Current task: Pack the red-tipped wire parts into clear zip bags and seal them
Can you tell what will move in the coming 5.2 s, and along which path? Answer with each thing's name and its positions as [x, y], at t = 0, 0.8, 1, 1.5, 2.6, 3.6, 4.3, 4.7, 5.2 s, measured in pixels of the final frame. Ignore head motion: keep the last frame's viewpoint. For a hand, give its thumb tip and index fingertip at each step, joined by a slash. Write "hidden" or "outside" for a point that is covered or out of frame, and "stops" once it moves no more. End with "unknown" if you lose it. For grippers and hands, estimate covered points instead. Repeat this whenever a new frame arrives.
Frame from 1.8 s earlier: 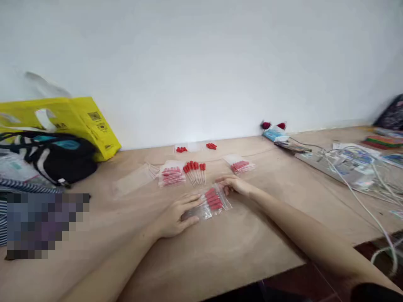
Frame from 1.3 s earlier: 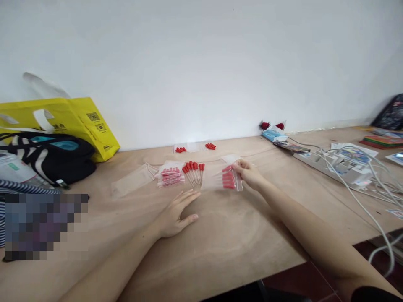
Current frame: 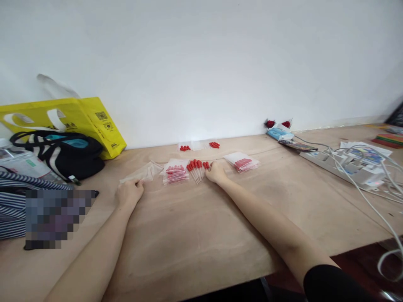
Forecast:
clear zip bag: [137, 176] [205, 202] [206, 203] stops
red-tipped part: [207, 168] [235, 179] [237, 181] [226, 187] [211, 207] [214, 206] [214, 206] hidden hidden
red-tipped part: hidden [210, 170] [210, 170] [210, 170] [210, 170] [210, 168] [229, 184] [219, 197] [216, 200]
left hand: [141, 181]/[140, 182] [203, 215]/[205, 198] [198, 215]/[204, 195] [199, 215]/[208, 196] [199, 217]/[207, 200] [194, 223]/[201, 203] stops
right hand: [207, 171]/[208, 169] [230, 179]/[238, 161] [237, 175]/[240, 166] [229, 184]/[230, 182] [224, 203]/[223, 200] [209, 171]/[212, 164] [233, 176]/[234, 174] [225, 196]/[224, 194] [223, 202]/[217, 198]

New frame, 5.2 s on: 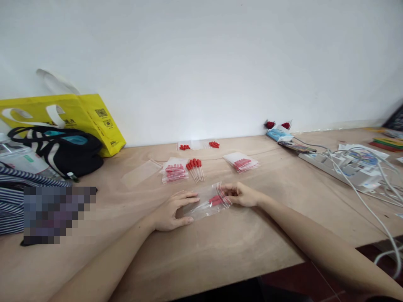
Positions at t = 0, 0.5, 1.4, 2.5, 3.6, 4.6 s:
red-tipped part: hidden [201, 169] [203, 167] [234, 183] [212, 200] hidden
red-tipped part: hidden hidden hidden [221, 175] [221, 175] [234, 179]
right hand: [222, 201]/[215, 197] [223, 195]/[221, 191] [202, 170]/[204, 171] [233, 177]/[240, 173] [220, 194]/[219, 198] [239, 173]/[242, 170]

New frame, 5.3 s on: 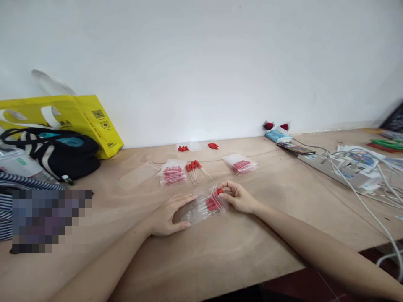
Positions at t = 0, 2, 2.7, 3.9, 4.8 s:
red-tipped part: [203, 169] [203, 169] [232, 180] [224, 188] [205, 198]
right hand: [219, 195]/[219, 191] [202, 175]/[200, 173] [232, 176]/[238, 168] [227, 185]/[231, 184] [218, 191]/[221, 197]

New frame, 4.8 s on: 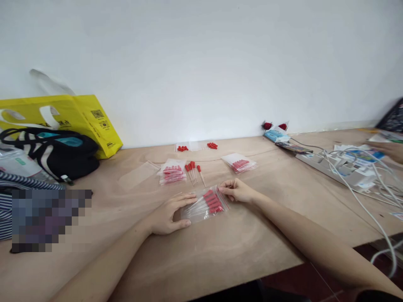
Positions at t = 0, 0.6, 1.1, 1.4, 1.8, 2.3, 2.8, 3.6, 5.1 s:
clear zip bag: [205, 206] [223, 201] [229, 179] [218, 168] stops
clear zip bag: [138, 175] [138, 175] [137, 178] [140, 201] [173, 217] [202, 208] [202, 209] [202, 209] [206, 202]
red-tipped part: [201, 174] [201, 174] [201, 174] [201, 174] [201, 174] [201, 174] [199, 171] [227, 183] [206, 203]
left hand: [190, 223]/[198, 201] [163, 184]/[163, 176] [150, 187]/[142, 183] [141, 223]/[139, 213] [167, 252]/[178, 239] [196, 218]/[204, 204] [195, 219]/[202, 205] [188, 223]/[195, 202] [195, 216]/[201, 199]
right hand: [218, 190]/[220, 196] [235, 188]/[241, 194] [236, 182]/[239, 182] [223, 177]/[229, 178] [227, 182]/[226, 182] [213, 188]/[212, 188] [196, 180]/[195, 171] [225, 182]/[233, 168] [222, 183]/[222, 186]

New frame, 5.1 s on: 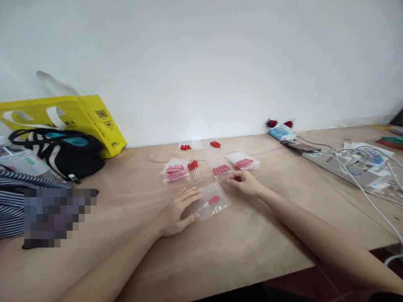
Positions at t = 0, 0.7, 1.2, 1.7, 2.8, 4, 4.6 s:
red-tipped part: [197, 169] [215, 168] [227, 166] hidden [214, 200] hidden hidden
red-tipped part: hidden hidden [208, 171] [208, 171] [208, 171] [243, 178] [225, 190]

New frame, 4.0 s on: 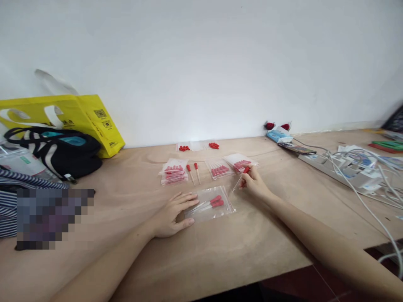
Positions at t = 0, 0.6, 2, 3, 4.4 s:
red-tipped part: [241, 179] [222, 190] hidden hidden hidden
red-tipped part: [197, 172] [197, 172] [202, 163] [223, 186] hidden
red-tipped part: [190, 174] [190, 174] [190, 174] [190, 174] [196, 165]
right hand: [241, 174]/[242, 167] [227, 191]/[229, 188] [201, 163]/[201, 158] [226, 184]/[230, 183] [194, 166]/[194, 161]

